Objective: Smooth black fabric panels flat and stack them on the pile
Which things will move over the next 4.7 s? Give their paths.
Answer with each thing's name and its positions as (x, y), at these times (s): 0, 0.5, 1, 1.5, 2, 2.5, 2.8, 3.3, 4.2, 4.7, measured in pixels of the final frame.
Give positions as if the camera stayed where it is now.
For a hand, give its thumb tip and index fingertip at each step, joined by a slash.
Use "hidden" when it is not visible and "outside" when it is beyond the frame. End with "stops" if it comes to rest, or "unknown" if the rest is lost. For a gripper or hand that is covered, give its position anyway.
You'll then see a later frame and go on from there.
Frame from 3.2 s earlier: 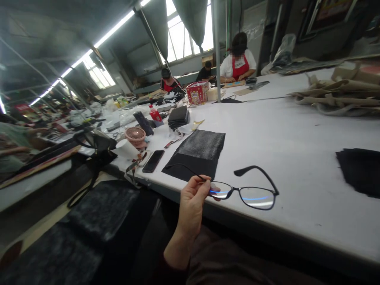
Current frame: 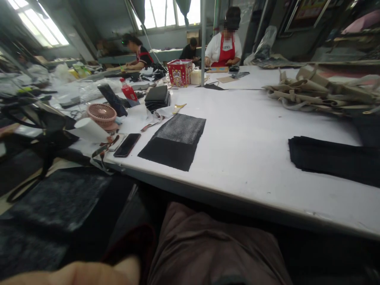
black fabric panel: (167, 154) (167, 154) (167, 154) (168, 155) (159, 165) (149, 164) (148, 162) (146, 158) hidden hidden
stack of gray-streaked black panels: (179, 134) (179, 134) (179, 134) (179, 136) (172, 144) stops

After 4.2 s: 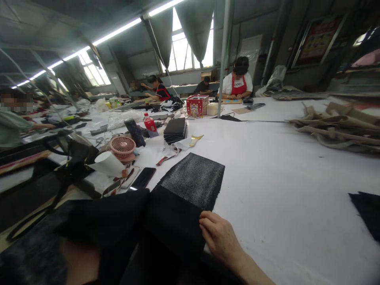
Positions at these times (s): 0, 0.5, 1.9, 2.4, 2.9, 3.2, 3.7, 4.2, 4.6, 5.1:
black fabric panel: hidden hidden (282, 247) (272, 238) (268, 233) stops
right hand: (205, 226)/(199, 229) (239, 228)/(225, 217) (277, 205)/(269, 202) (279, 207)/(269, 198) (277, 207)/(267, 197) stops

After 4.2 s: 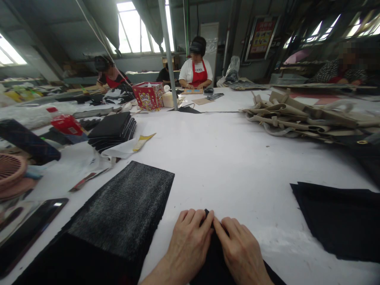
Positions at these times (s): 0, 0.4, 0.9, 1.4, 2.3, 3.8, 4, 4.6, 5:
black fabric panel: (216, 266) (217, 265) (216, 267) (222, 275) (226, 280) outside outside outside outside
left hand: (207, 228)/(216, 213) (207, 228)/(215, 213) (206, 225)/(209, 207) (209, 227)/(216, 214) (208, 226)/(218, 211) (218, 246)/(235, 230) (221, 247)/(237, 233) (229, 254)/(251, 247) (237, 261)/(256, 252)
right hand: (224, 232)/(213, 217) (224, 231)/(213, 216) (224, 231)/(214, 218) (225, 227)/(216, 217) (232, 234)/(223, 225) (268, 270)/(252, 256) (274, 275)/(257, 260) outside/(268, 270) outside/(272, 274)

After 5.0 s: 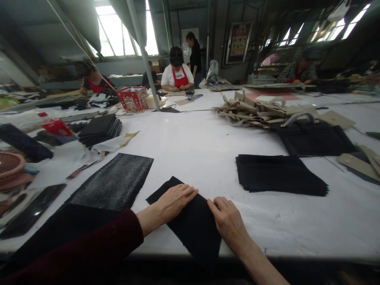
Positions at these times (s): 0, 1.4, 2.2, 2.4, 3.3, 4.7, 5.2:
black fabric panel: (190, 219) (193, 220) (196, 220) (196, 221) (199, 222) (215, 209) (279, 181)
left hand: (187, 198)/(200, 193) (198, 208)/(213, 202) (197, 209)/(217, 204) stops
right hand: (215, 208)/(207, 202) (223, 216)/(217, 210) (230, 223)/(222, 201) (226, 227)/(221, 206) (227, 227)/(222, 208) (236, 223)/(231, 213) (301, 166)/(295, 162)

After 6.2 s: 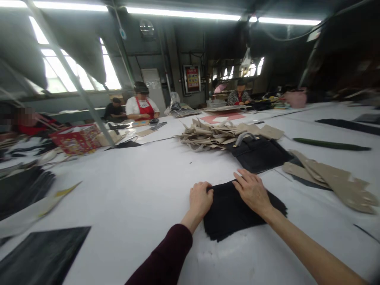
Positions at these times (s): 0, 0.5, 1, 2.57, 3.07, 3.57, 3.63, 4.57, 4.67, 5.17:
black fabric panel: (235, 209) (241, 203) stops
left hand: (212, 190)/(214, 188) (167, 239)/(164, 233) outside unknown

